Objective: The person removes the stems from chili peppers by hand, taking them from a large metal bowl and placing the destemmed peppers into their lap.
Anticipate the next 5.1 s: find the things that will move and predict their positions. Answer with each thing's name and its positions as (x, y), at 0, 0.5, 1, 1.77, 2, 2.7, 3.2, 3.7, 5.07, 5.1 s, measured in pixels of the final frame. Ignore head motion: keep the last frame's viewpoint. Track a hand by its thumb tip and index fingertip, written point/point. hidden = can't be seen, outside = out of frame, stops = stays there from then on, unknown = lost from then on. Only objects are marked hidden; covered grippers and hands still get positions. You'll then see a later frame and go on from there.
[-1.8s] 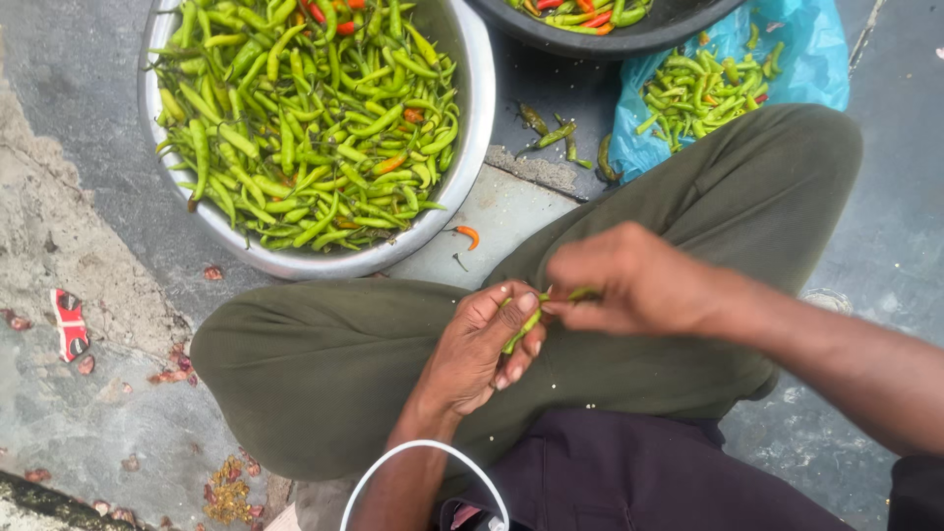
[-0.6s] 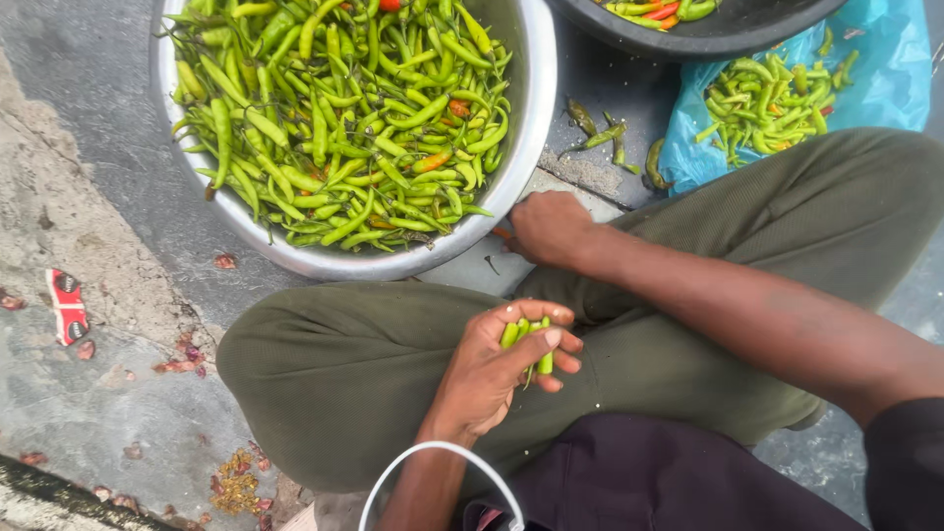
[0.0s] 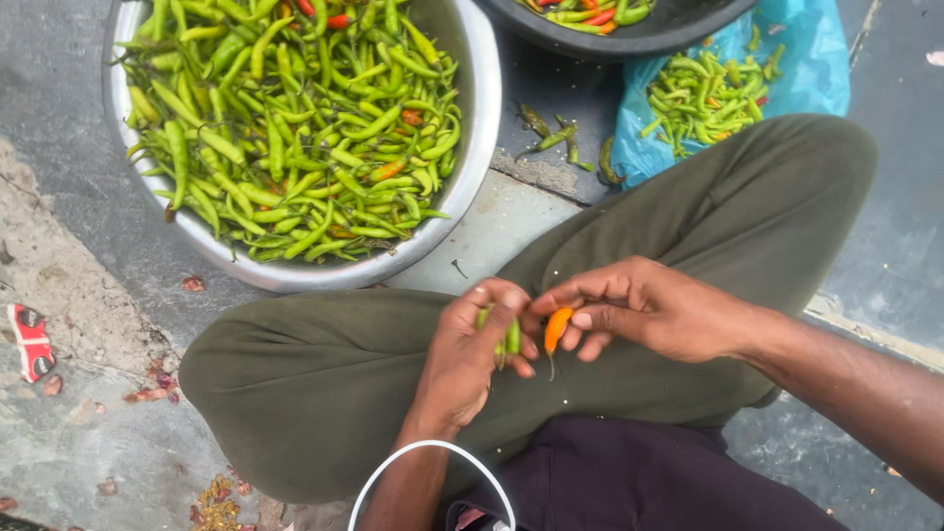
bunch of chili peppers: (501, 335) (585, 335) (487, 270) (469, 279) (515, 372) (566, 372) (569, 312) (542, 289) (478, 254) (476, 255)
small orange chili: (558, 326) (607, 331) hidden hidden hidden (566, 347) (566, 290) (534, 261) (464, 227) (461, 226)
green chili: hidden hidden hidden (518, 254) (568, 342) (598, 377) (587, 311) (555, 294) hidden hidden
left hand: (513, 300)/(524, 308) (615, 298)/(613, 321) (501, 235)/(509, 240) (468, 240)/(487, 251) (544, 351)/(555, 368) (603, 352)/(606, 361) (600, 299)/(593, 312) (561, 259)/(570, 268) (479, 215)/(490, 221) (476, 214)/(487, 219)
right hand: (574, 318)/(544, 314) (718, 135)/(719, 119) (358, 79)/(332, 74) (522, 254)/(506, 241) (585, 346)/(566, 336) (632, 356)/(623, 349) (625, 273)/(608, 231) (697, 97)/(722, 98) (472, 218)/(462, 210) (485, 237)/(478, 222)

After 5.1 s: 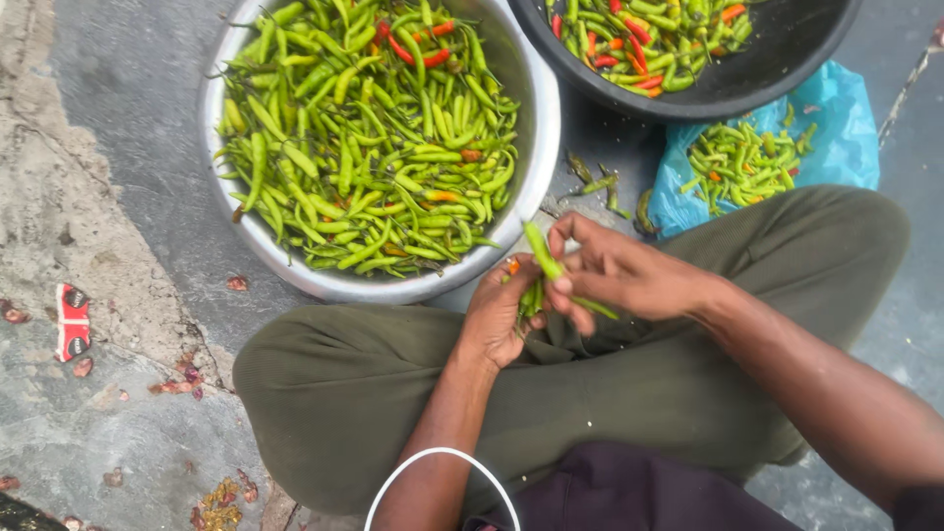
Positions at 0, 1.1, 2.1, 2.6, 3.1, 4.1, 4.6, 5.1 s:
bunch of chili peppers: (528, 296) (554, 319) (556, 319) (551, 310) (547, 347) (565, 339) (559, 341) (547, 319)
small orange chili: (512, 267) (548, 289) (540, 295) (532, 286) (533, 313) (543, 318) (538, 314) (526, 293)
green chili: (556, 273) (610, 326) hidden hidden hidden hidden hidden hidden
green chili: hidden hidden hidden hidden (600, 333) (586, 328) (578, 324) hidden
left hand: (533, 258)/(540, 263) (576, 290)/(583, 300) (582, 295)/(586, 293) (574, 280)/(574, 279) (574, 317)/(584, 323) (591, 326)/(595, 325) (584, 324)/(599, 308) (570, 293)/(578, 291)
right hand: (557, 284)/(548, 269) (638, 312)/(615, 304) (473, 155)/(487, 135) (478, 138)/(499, 127) (620, 327)/(604, 321) (609, 316)/(601, 301) (628, 217)/(630, 182) (433, 130)/(439, 114)

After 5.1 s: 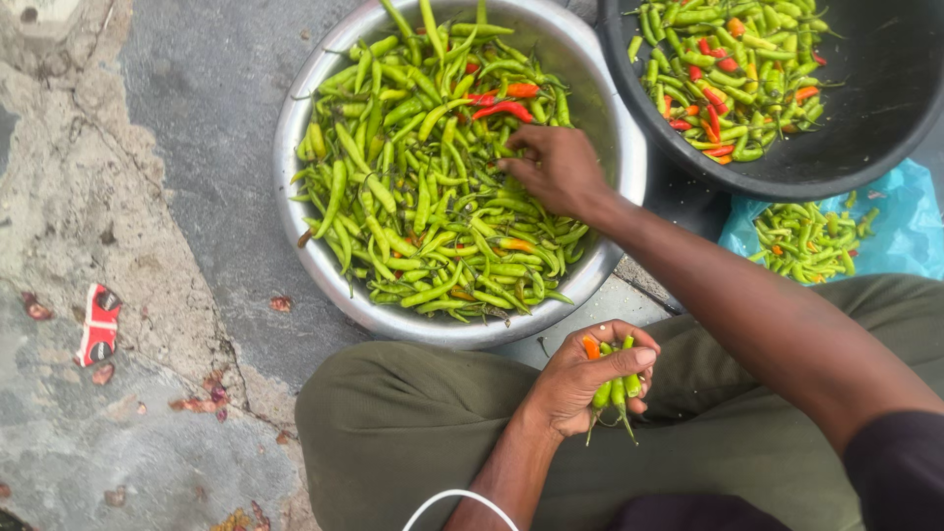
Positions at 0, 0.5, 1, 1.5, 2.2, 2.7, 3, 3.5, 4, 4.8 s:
bunch of chili peppers: (614, 378) (595, 364) (623, 395) (627, 404) (629, 398) (621, 387) (607, 380) (589, 367) (606, 417) (613, 395)
small orange chili: (592, 348) (571, 331) (611, 366) (613, 375) (617, 374) (608, 362) (591, 354) (568, 335) (598, 382) (598, 367)
green chili: hidden (615, 313) (648, 368) (650, 404) (650, 390) hidden hidden hidden hidden hidden
long red chili: (504, 108) (504, 108) (504, 108) (504, 108) (504, 108) (504, 108) (482, 128) (608, 292) (669, 413) (702, 413)
left hand: (643, 356)/(647, 352) (619, 326)/(625, 325) (666, 387)/(658, 385) (663, 386)/(660, 395) (672, 397)/(661, 390) (661, 385)/(657, 368) (650, 370)/(631, 363) (616, 338)/(611, 323) (640, 403)/(642, 404) (644, 380)/(657, 359)
right hand: (502, 167)/(509, 151) (647, 313)/(630, 287) (682, 360)/(697, 357) (689, 393)/(680, 378) (702, 321)/(721, 322) (616, 229)/(623, 210) (489, 127)/(494, 111) (653, 305)/(617, 279) (681, 424)/(671, 411) (731, 417)/(689, 402)

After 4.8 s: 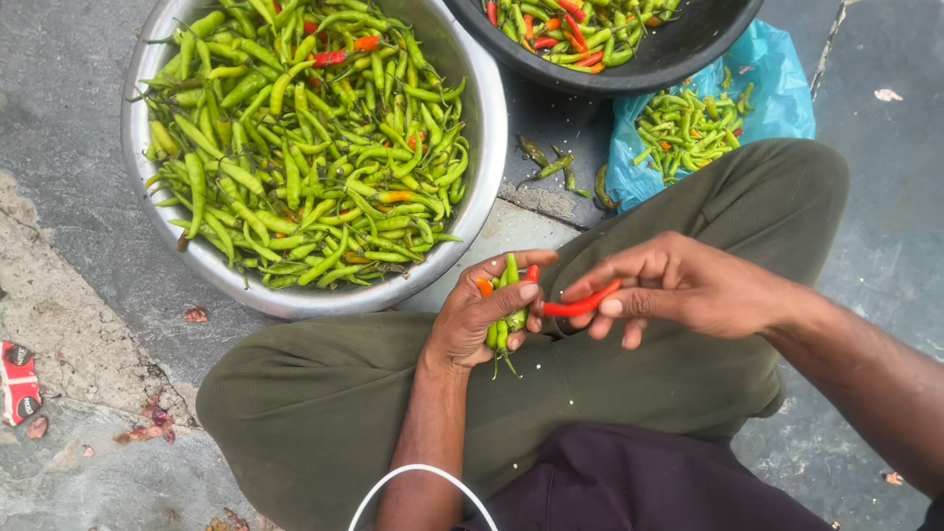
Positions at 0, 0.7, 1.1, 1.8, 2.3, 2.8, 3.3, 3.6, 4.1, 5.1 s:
bunch of chili peppers: (504, 311) (544, 330) (521, 312) (523, 306) (528, 309) (525, 298) (482, 305) (527, 332) (518, 321) (548, 322)
small orange chili: (485, 288) (529, 314) (499, 293) (508, 284) (515, 288) (508, 274) (451, 279) (511, 308) (502, 298) (529, 305)
long red chili: (578, 305) (576, 315) (543, 292) (540, 274) (548, 278) (540, 263) hidden hidden hidden hidden
orange chili with green end: hidden hidden hidden hidden hidden (410, 113) (475, 253) (555, 326) (577, 224) (571, 335)
left hand: (528, 290)/(543, 267) (577, 332)/(579, 325) (543, 299)/(559, 280) (557, 293)/(558, 287) (563, 297)/(562, 294) (555, 283)/(558, 278) (486, 261)/(498, 246) (559, 323)/(562, 323) (546, 300)/(550, 305) (589, 326)/(579, 312)
right hand: (602, 302)/(568, 298) (663, 165)/(667, 154) (500, 164)/(487, 142) (322, 84)/(294, 59) (338, 100)/(311, 63) (412, 120)/(406, 104) (515, 259)/(509, 258) (566, 309)/(544, 288) (576, 271)/(581, 265) (681, 146)/(683, 132)

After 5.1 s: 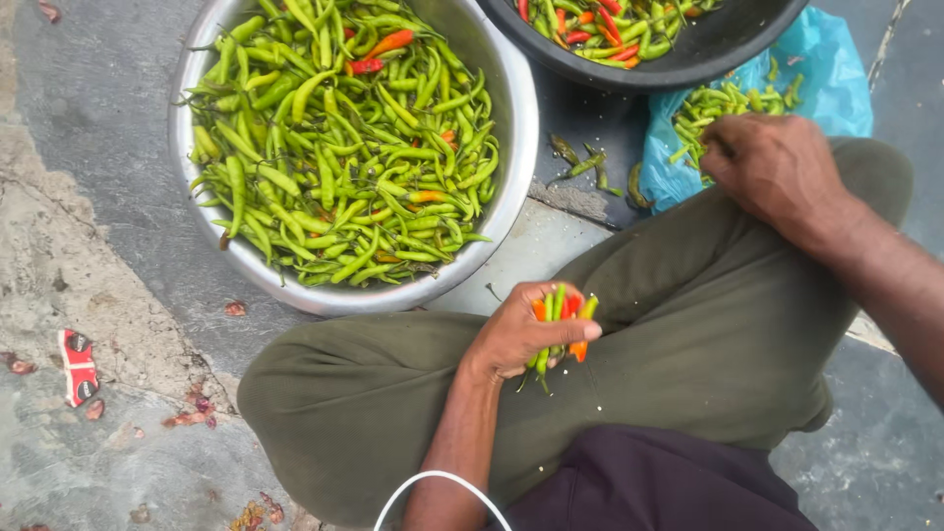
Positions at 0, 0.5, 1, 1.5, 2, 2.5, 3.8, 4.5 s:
bunch of chili peppers: (558, 326) (516, 305) (493, 294) (543, 338) (528, 305) (504, 289) (519, 304) (544, 345)
small orange chili: (538, 308) (493, 286) (465, 275) (526, 309) (503, 286) (477, 270) (495, 282) (520, 319)
orange chili with green end: (580, 339) (537, 313) (514, 292) (553, 358) (546, 315) (522, 293) (536, 317) (554, 374)
long green chili: hidden hidden (489, 123) (581, 331) (548, 291) hidden hidden hidden
orange and green chili: (429, 196) (429, 196) (429, 196) (429, 196) (429, 196) (429, 196) (410, 196) (587, 325)
left hand: (598, 330)/(589, 316) (550, 294)/(546, 286) (517, 265)/(516, 262) (569, 343)/(579, 331) (556, 292)/(556, 279) (527, 272)/(526, 266) (548, 290)/(551, 279) (566, 358)/(581, 335)
right hand: (697, 150)/(700, 136) (396, 119)/(416, 107) (484, 144)/(486, 123) (599, 324)/(600, 313) (681, 141)/(672, 106) (448, 150)/(446, 125) (409, 203)/(413, 184) (607, 324)/(596, 311)

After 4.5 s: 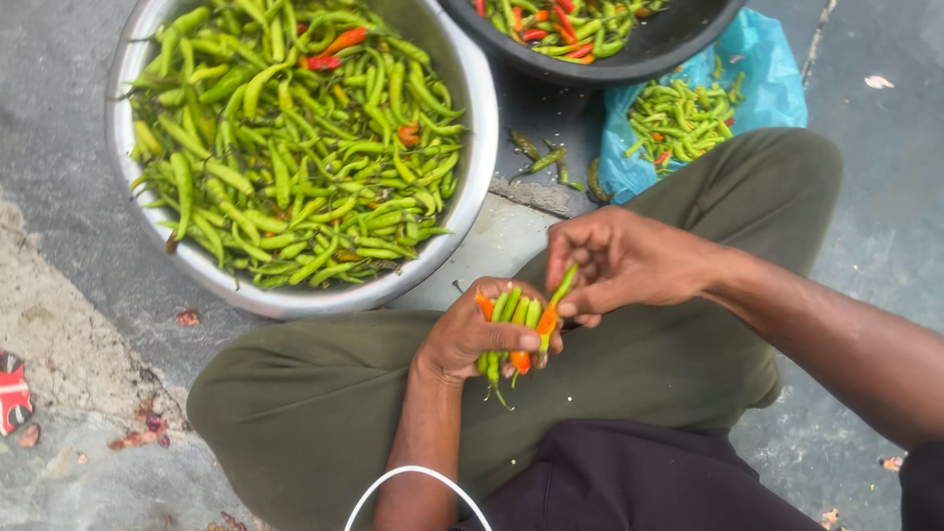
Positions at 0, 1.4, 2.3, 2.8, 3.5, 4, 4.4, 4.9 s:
bunch of chili peppers: (510, 330) (466, 294) (511, 312) (496, 309) (513, 350) (529, 342) (510, 315) (494, 316)
small orange chili: (485, 305) (436, 274) (489, 293) (473, 287) (491, 325) (507, 317) (484, 297) (466, 293)
orange and green chili: (553, 310) (492, 295) hidden hidden hidden hidden hidden hidden
green chili: hidden (517, 286) (536, 288) hidden hidden hidden hidden hidden
yellow chili: hidden hidden hidden hidden (566, 346) (561, 317) (531, 286) (510, 284)
left hand: (531, 342)/(546, 319) (484, 263)/(488, 258) (542, 307)/(547, 281) (529, 293)/(529, 288) (539, 365)/(555, 340) (569, 348)/(561, 339) (539, 306)/(542, 267) (527, 293)/(528, 296)
right hand: (569, 305)/(559, 293) (546, 282)/(525, 272) (662, 149)/(662, 113) (398, 105)/(375, 99) (579, 316)/(563, 325) (574, 319)/(576, 306) (671, 145)/(673, 117) (361, 139)/(334, 142)

